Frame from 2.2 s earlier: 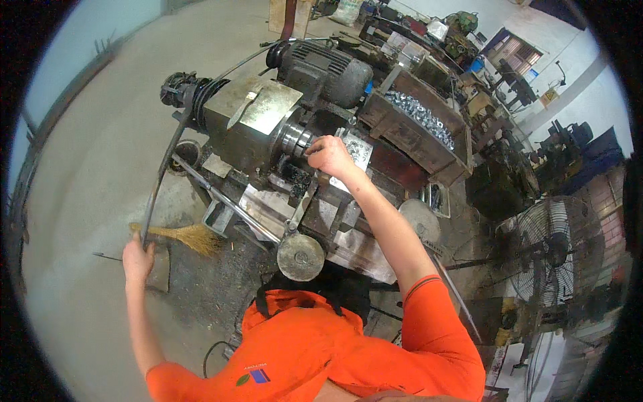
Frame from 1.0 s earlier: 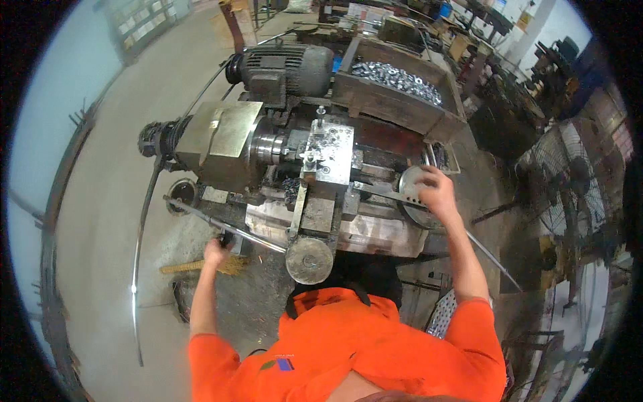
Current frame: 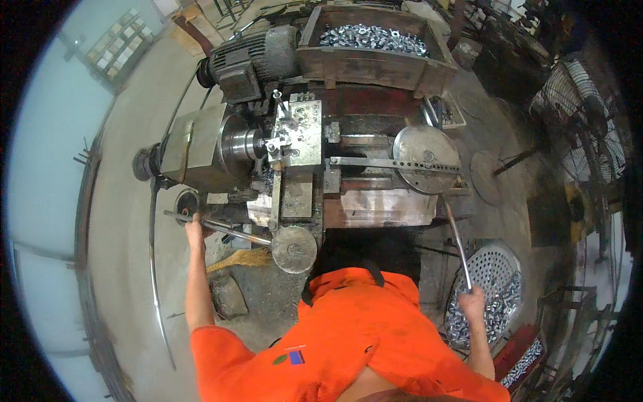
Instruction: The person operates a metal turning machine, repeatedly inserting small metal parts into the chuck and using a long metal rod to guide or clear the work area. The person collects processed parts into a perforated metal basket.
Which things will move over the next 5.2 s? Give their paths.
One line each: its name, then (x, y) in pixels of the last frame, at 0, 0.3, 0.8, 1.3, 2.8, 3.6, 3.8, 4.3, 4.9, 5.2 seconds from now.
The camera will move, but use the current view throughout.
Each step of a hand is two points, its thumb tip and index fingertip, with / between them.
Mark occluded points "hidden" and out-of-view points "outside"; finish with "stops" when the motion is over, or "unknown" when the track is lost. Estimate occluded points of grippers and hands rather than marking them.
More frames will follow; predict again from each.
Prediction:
long curved steel clamping lever: (152, 226) (152, 226) (152, 226) (152, 226) (147, 218) (157, 200) (172, 212) stops
long steel feed lever with large disc: (455, 231) (447, 236) (473, 221) (494, 200) stops
small metal part: (269, 142) (269, 142) (269, 142) (269, 142) hidden (322, 75) hidden hidden hidden hidden
small metal part: hidden hidden hidden hidden hidden hidden hidden hidden (513, 274) (491, 256)
left hand: (197, 211)/(201, 217) (197, 208)/(203, 215) (198, 211)/(202, 218) (222, 231)/(216, 233) (152, 270)/(150, 277) (185, 274)/(174, 275) (180, 258)/(167, 257) (234, 210)/(231, 208) (232, 210)/(228, 208) (239, 211)/(236, 209)
right hand: (462, 297)/(466, 296) (448, 303)/(449, 300) (494, 268)/(505, 253) (470, 237)/(486, 216) (260, 157)/(263, 149) (322, 90)/(325, 82) (321, 105)/(313, 70) (463, 276)/(469, 268) (510, 281)/(515, 280) (510, 274)/(515, 275)

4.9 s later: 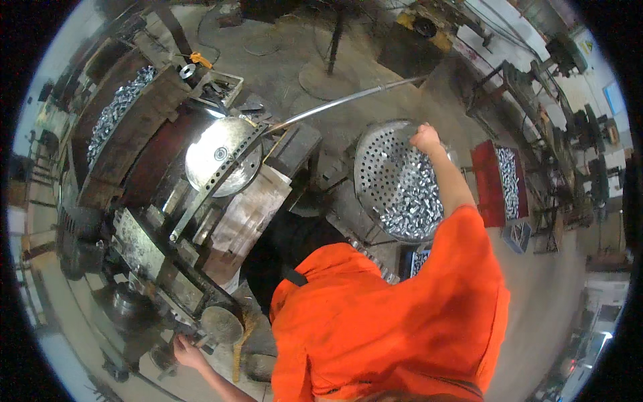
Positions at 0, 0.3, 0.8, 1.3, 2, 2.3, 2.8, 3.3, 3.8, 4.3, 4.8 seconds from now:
long curved steel clamping lever: (151, 383) (151, 383) (151, 383) (151, 383) (164, 390) (158, 391) (163, 397) stops
long steel feed lever with large disc: (327, 106) (327, 106) (327, 106) (327, 106) (327, 106) (327, 106) (327, 106) (327, 105) (321, 169) (318, 169) (321, 103)
steel tool slide block: (139, 244) (139, 244) (139, 244) (139, 244) (139, 244) (139, 244) (139, 244) (154, 227) (147, 237) stops
small metal part: (413, 132) (373, 145) (260, 190) (135, 253) (138, 260) (138, 263) stops
left hand: (179, 335)/(176, 335) (181, 331)/(180, 330) (186, 329)/(185, 327) (176, 394)/(172, 392) outside outside (210, 352)/(206, 354) (203, 352)/(197, 352) (168, 356)/(177, 357) (168, 355)/(179, 357) (176, 364)/(184, 357)
right hand: (415, 140)/(420, 133) (411, 135)/(416, 130) (397, 124)/(397, 120) (147, 276)/(136, 276) (133, 284)/(134, 275) (129, 283)/(131, 272) (202, 181)/(194, 176) (372, 105)/(365, 91) (371, 203)/(373, 200) (373, 201)/(373, 191) (320, 123)/(315, 94)

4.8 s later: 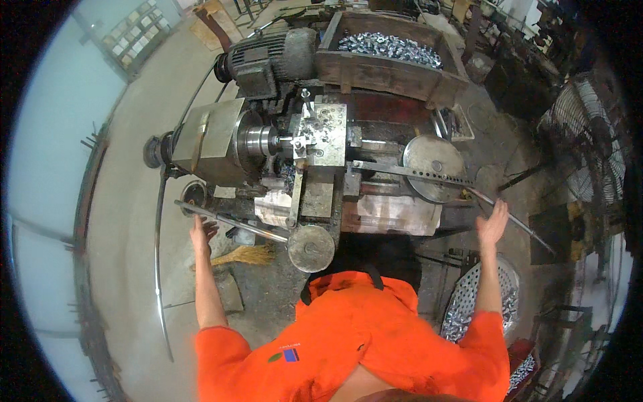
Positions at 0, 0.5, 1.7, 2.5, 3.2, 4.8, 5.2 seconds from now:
long curved steel clamping lever: (158, 213) (158, 213) (171, 200) (173, 215) (173, 215) (173, 215) (152, 210)
small metal part: hidden hidden hidden hidden (503, 287) (291, 134) hidden
left hand: (198, 214)/(207, 218) (252, 231)/(245, 233) (187, 265)/(177, 269) (252, 203)/(246, 197) (250, 201)/(243, 199) (170, 272)/(168, 273) (160, 277)/(157, 277)
right hand: (483, 218)/(500, 199) (454, 243)/(458, 233) (295, 147)/(296, 138) (391, 241)/(391, 224) (507, 288)/(513, 288) (283, 145)/(288, 140) (280, 141)/(290, 138)

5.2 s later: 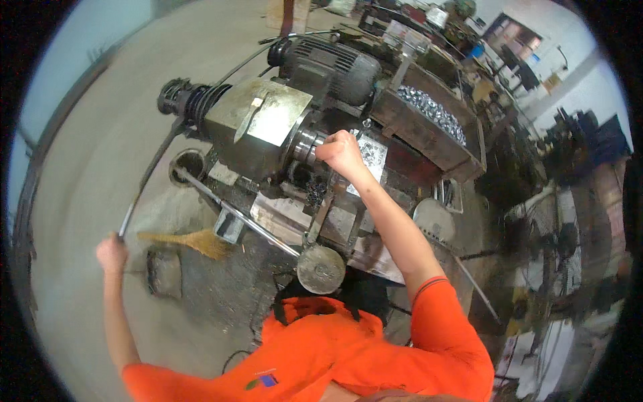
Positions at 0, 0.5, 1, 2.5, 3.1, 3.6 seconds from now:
long curved steel clamping lever: (153, 164) (178, 178) stops
long steel feed lever with large disc: (469, 276) (469, 276) (469, 276) (469, 276) (431, 297) (420, 294)
steel tool slide block: (369, 163) (369, 163) (369, 163) (369, 163) (358, 163) (351, 160)
left hand: (121, 240)/(117, 239) (106, 211)/(101, 206) (206, 186)/(201, 177) (202, 222)/(202, 216) (202, 180)/(203, 185) (200, 177)/(204, 186)
right hand: (321, 153)/(328, 155) (347, 219)/(353, 208) outside (470, 293)/(483, 282) (426, 338)/(432, 337) (401, 346)/(405, 345)

